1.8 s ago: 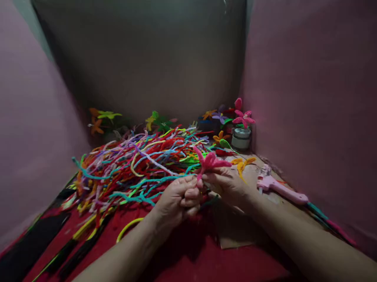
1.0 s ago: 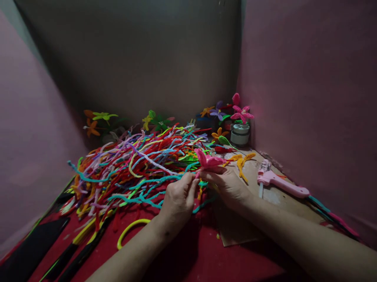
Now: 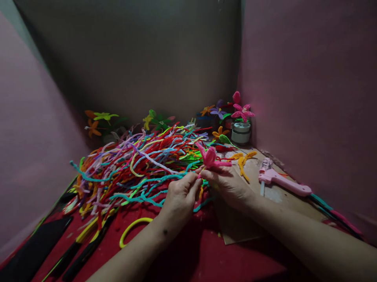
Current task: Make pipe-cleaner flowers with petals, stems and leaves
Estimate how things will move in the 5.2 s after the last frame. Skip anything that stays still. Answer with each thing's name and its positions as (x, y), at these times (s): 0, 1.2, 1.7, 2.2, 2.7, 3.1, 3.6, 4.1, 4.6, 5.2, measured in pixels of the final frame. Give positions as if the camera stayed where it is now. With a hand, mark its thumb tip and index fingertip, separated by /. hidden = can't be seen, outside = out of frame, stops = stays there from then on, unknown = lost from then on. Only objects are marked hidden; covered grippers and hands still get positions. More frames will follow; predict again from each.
left hand: (202, 181)/(200, 192) (200, 183)/(201, 189) (200, 176)/(202, 184) (201, 183)/(199, 191) (202, 176)/(203, 184) (201, 177)/(206, 184) (202, 177)/(203, 187) (200, 182)/(202, 186) (202, 186)/(203, 188) (204, 178)/(200, 190)
right hand: (202, 174)/(202, 175) (202, 173)/(200, 172) (207, 172)/(197, 172) (204, 171)/(201, 176) (205, 170)/(195, 171) (205, 171)/(200, 174) (204, 170)/(196, 170) (204, 171)/(196, 168) (203, 173)/(202, 171) (203, 173)/(198, 172)

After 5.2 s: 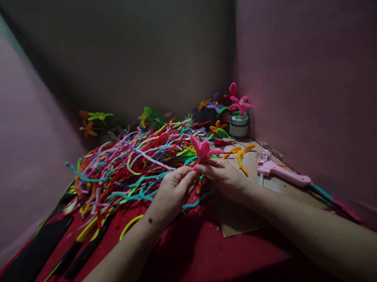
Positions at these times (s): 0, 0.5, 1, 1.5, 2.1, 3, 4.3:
pink pipe-cleaner flower: (203, 151) (206, 153) (206, 153) (205, 154) (207, 155) (210, 153) (210, 165)
left hand: (200, 173)/(196, 185) (197, 172)/(201, 181) (194, 177)/(193, 168) (193, 176)/(189, 181) (199, 179)/(195, 178) (197, 176)/(199, 184) (202, 160)/(193, 178)
right hand: (199, 168)/(194, 167) (200, 168)/(193, 166) (201, 167)/(195, 162) (200, 169)/(196, 165) (199, 168)/(195, 165) (201, 170)/(194, 170) (202, 175)/(199, 182)

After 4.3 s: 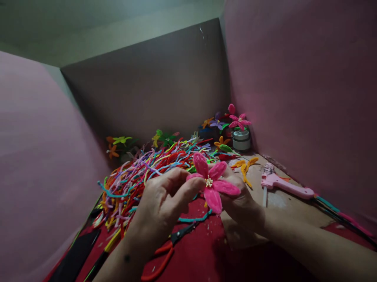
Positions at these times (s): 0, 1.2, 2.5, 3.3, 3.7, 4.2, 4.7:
pink pipe-cleaner flower: (210, 183) (207, 180) (208, 180) (201, 196) (205, 183) (205, 181) (207, 178)
left hand: (200, 180)/(196, 193) (215, 198)/(213, 204) (225, 216)/(229, 184) (213, 172)/(212, 180) (219, 201)/(199, 154) (222, 202)/(202, 160) (235, 222)/(224, 177)
right hand: (205, 190)/(203, 196) (207, 184)/(201, 187) unknown

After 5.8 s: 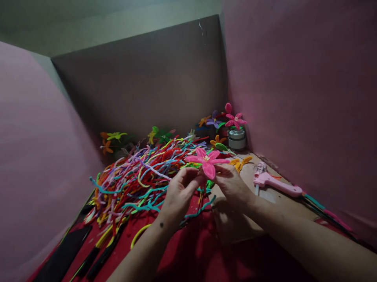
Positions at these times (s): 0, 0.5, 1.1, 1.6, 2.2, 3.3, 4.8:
pink pipe-cleaner flower: (207, 161) (207, 161) (209, 165) (202, 165) (205, 167) (200, 168) (199, 167)
left hand: (203, 177)/(202, 174) (210, 181)/(209, 181) (199, 184)/(204, 185) (197, 180)/(201, 183) (200, 184)/(201, 193) (196, 183)/(200, 185) (200, 185)/(200, 195)
right hand: (203, 172)/(198, 170) (202, 170)/(200, 172) (198, 172)/(196, 172) (198, 178)/(193, 177) (200, 179)/(196, 177) (197, 180)/(194, 182) (198, 182)/(194, 182)

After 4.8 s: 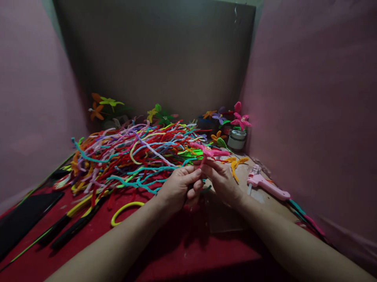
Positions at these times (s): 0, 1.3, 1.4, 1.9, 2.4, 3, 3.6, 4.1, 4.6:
pink pipe-cleaner flower: (206, 153) (206, 154) (207, 153) (208, 153) (205, 151) (206, 151) (201, 144) (201, 145) (206, 151)
left hand: (204, 171)/(203, 180) (202, 168)/(207, 176) (203, 169)/(206, 175) (201, 168)/(204, 178) (199, 169)/(203, 179) (202, 167)/(203, 177) (195, 163)/(195, 172) (196, 164)/(197, 169) (200, 170)/(203, 175)

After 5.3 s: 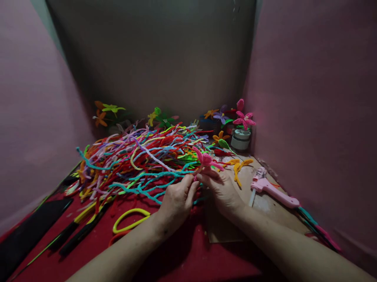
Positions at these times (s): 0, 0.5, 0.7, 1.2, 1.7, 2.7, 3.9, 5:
left hand: (199, 186)/(197, 194) (195, 187)/(199, 189) (196, 181)/(196, 190) (198, 175)/(199, 187) (193, 183)/(197, 195) (205, 187)/(205, 177) (202, 183)/(201, 192) (199, 180)/(203, 187)
right hand: (199, 177)/(198, 177) (199, 177)/(196, 177) (198, 177)/(195, 177) (199, 175)/(195, 175) (199, 181)/(196, 179) (204, 175)/(203, 170) (202, 177)/(198, 178) (201, 177)/(195, 178)

